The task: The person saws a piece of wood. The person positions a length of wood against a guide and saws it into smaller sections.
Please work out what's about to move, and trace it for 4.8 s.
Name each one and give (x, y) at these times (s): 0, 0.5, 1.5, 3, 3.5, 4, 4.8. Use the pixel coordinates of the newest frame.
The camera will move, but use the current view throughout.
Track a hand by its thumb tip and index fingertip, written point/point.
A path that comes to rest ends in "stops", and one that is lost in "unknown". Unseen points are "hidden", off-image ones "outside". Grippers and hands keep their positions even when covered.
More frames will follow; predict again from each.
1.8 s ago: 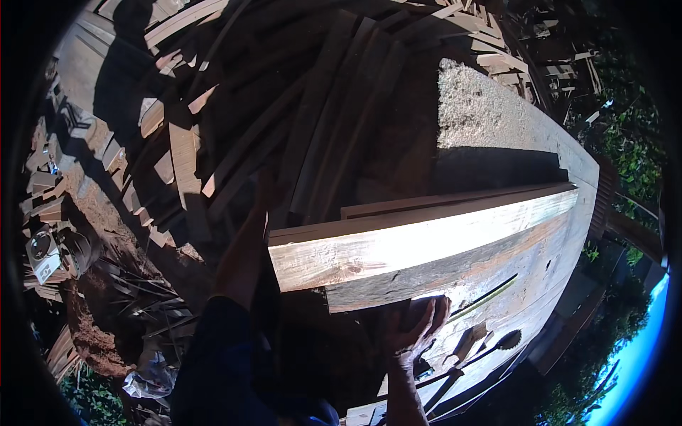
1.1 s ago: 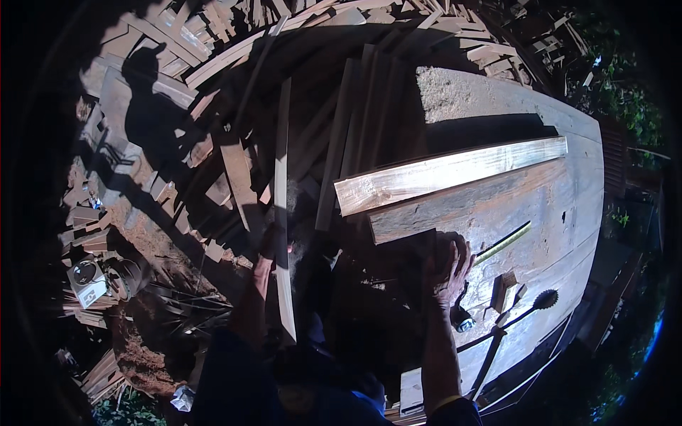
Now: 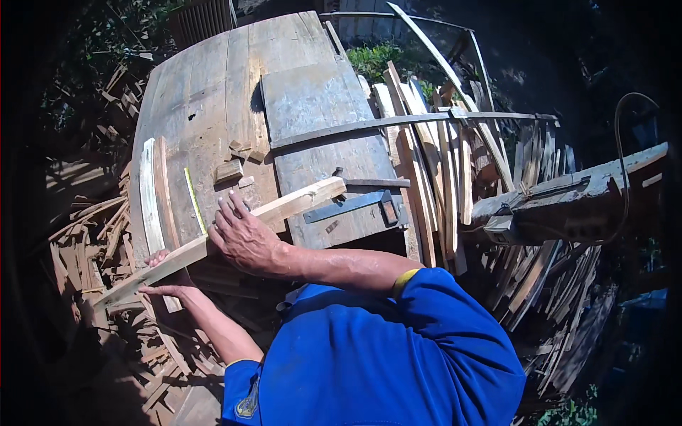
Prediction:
pale wooden plank: (213, 241) (305, 174) (335, 160) (348, 151) (343, 151) stops
left hand: (140, 290)/(147, 261) (207, 172)/(212, 166) (286, 148)/(288, 160) (246, 180)/(251, 186) (252, 175)/(258, 180) (251, 174)/(258, 181) (262, 159)/(254, 166)
right hand: (224, 243)/(218, 225) (357, 177)/(340, 166) (374, 161)/(363, 142) (379, 146)/(364, 134) (381, 146)/(367, 132) (382, 146)/(368, 132) (387, 146)/(370, 130)

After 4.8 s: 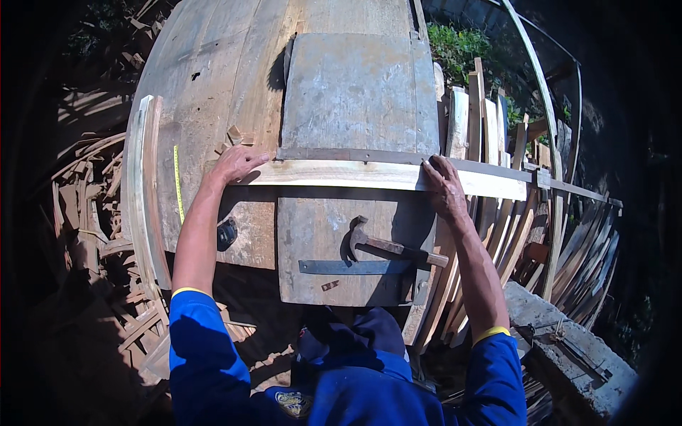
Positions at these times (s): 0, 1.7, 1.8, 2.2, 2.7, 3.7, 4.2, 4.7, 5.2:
pale wooden plank: (384, 176) (416, 171) (418, 169) (412, 161) (402, 158) (400, 162) (401, 159) (399, 153) (399, 146)
grey sliding saw sled with guide rail: (358, 157) (358, 157) (358, 157) (358, 157) (358, 157) (362, 125) (366, 120) (364, 116) (365, 108)
left hand: (267, 160)/(259, 162) (359, 186)/(364, 142) (358, 184)/(362, 141) (345, 178)/(347, 134) (346, 181)/(349, 136) (373, 176)/(385, 136) (379, 173)/(388, 134) (382, 168)/(391, 130) (385, 164)/(395, 125)
right hand: (443, 192)/(428, 164) (416, 180)/(413, 160) (413, 178)/(412, 159) (399, 170)/(402, 165) (477, 197)/(468, 190) (491, 173)/(475, 147) (494, 172)/(479, 145) (499, 170)/(486, 143) (502, 164)/(487, 137)

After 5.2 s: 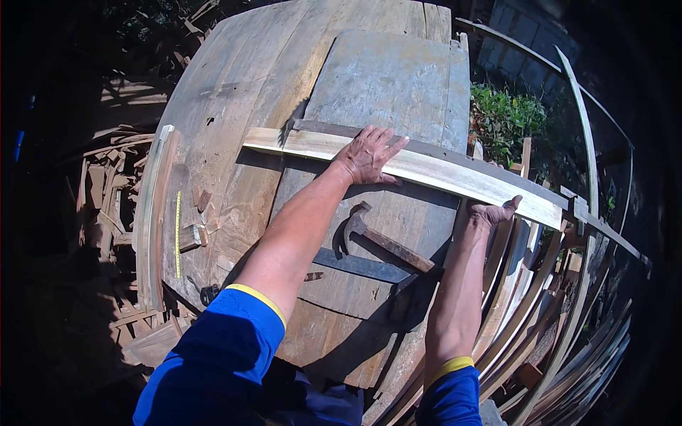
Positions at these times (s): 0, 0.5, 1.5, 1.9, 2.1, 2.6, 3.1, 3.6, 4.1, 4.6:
pale wooden plank: (409, 165) (434, 161) (505, 79) hidden outside (351, 76) (397, 188) (401, 195) (410, 191) (393, 173)
grey sliding saw sled with guide rail: (382, 128) (388, 122) (343, 208) (343, 208) (343, 208) (343, 208) (343, 208) (343, 208) (343, 208) (356, 208)
left hand: (392, 181)/(405, 137) (397, 174)/(410, 131) (428, 136)/(410, 80) (520, 61)/outside unknown
right hand: (523, 194)/(506, 170) (526, 185)/(512, 167) (532, 65)/(540, 77) unknown

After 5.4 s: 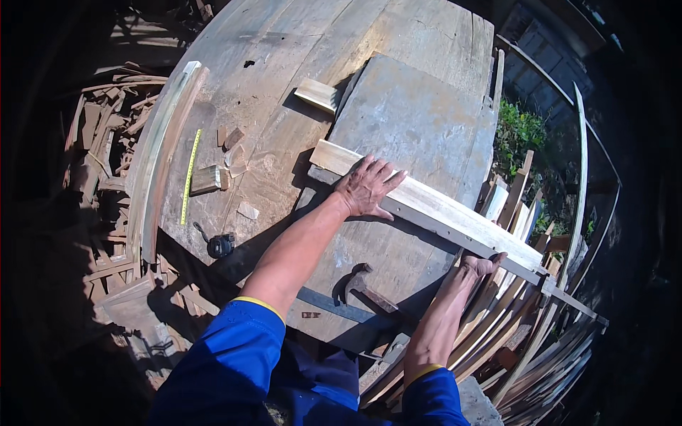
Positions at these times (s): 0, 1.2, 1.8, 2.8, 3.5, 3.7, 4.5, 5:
pale wooden plank: (428, 202) (443, 175) (453, 166) (421, 220) (321, 226) (207, 159) (164, 197) (164, 197)
grey sliding saw sled with guide rail: (389, 207) (401, 181) (407, 168) (393, 223) (405, 211) stops
left hand: (390, 219)/(402, 172) (406, 189)/(417, 142) (413, 177)/(423, 130) (391, 236)/(392, 189) (282, 262)/(258, 235) (206, 253)/(183, 239) (232, 123)/(223, 99) (307, 111)/(326, 90)
right hand: (509, 252)/(501, 228) (521, 227)/(513, 206) (527, 216)/(517, 198) (475, 228)/(482, 232) (389, 247)/(396, 229) (300, 247)/(302, 235) (300, 238)/(315, 226) (294, 240)/(309, 228)

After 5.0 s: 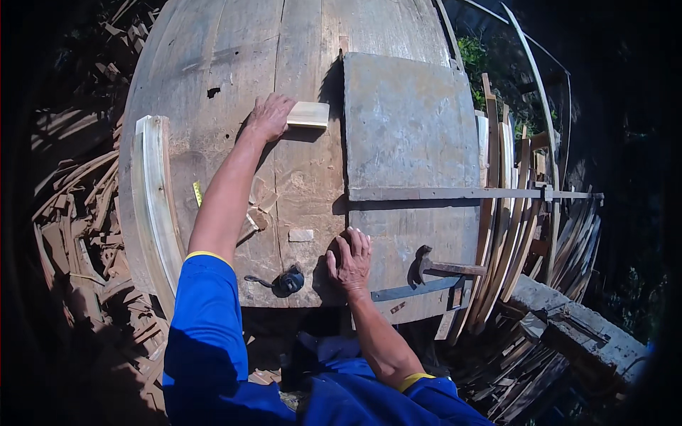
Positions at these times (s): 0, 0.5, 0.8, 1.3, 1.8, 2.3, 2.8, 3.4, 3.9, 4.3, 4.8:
pale wooden plank with dark edge: hidden hidden hidden (210, 267) (213, 273) (238, 345) (163, 387) (415, 351) (457, 222) (450, 195) (461, 194)
short pale wood offcut: (307, 114) (268, 197) stops
left hand: (284, 131)/(294, 102) (177, 312)/(164, 308) (272, 336)/(265, 337) (237, 279)/(234, 283) (234, 281)/(233, 284) (272, 351)/(265, 352) (236, 409)/(226, 394) (285, 425)/(251, 368) (306, 243)/(293, 225) (314, 195)/(301, 189) (319, 196)/(308, 185)
right hand: (332, 255)/(341, 238) (345, 241)/(351, 225) (359, 223)/(368, 208) (380, 202)/(392, 190) (372, 197)/(386, 184) (365, 207)/(376, 190) (262, 405)/(237, 380) (462, 348)/(491, 352) (483, 232)/(480, 221) (474, 207)/(472, 193) (484, 207)/(480, 188)

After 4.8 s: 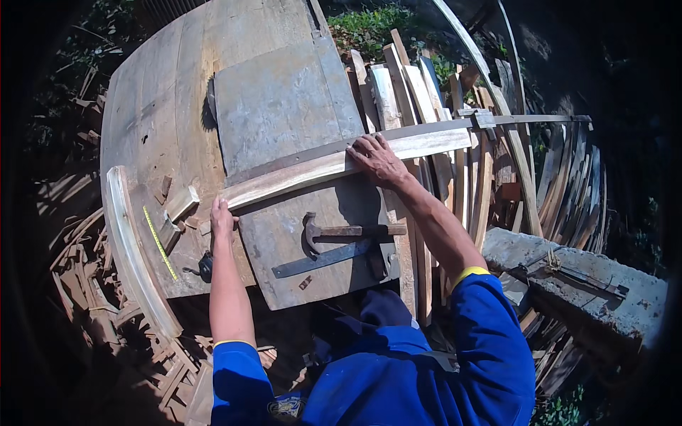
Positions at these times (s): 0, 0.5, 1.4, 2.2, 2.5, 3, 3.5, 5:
pale wooden plank with dark edge: (346, 162) (335, 165) (359, 158) (354, 150) (347, 146) (365, 154) (346, 164) (339, 154)
grey sliding saw sled with guide rail: (296, 160) (296, 160) (296, 160) (296, 160) (296, 160) (317, 149) (299, 157) (285, 137)
left hand: (221, 199)/(218, 194) (315, 189)/(300, 159) (311, 189)/(299, 147) (295, 186)/(283, 145) (286, 188)/(276, 148) (297, 193)/(282, 151) (322, 189)/(307, 148) (328, 175)/(312, 134)
right hand: (367, 165)/(349, 148) (376, 164)/(354, 145) (360, 167)/(346, 151) (339, 161)/(336, 154) (330, 155)/(330, 156) (395, 176)/(409, 171) (424, 143)/(402, 127) (428, 131)/(408, 112)

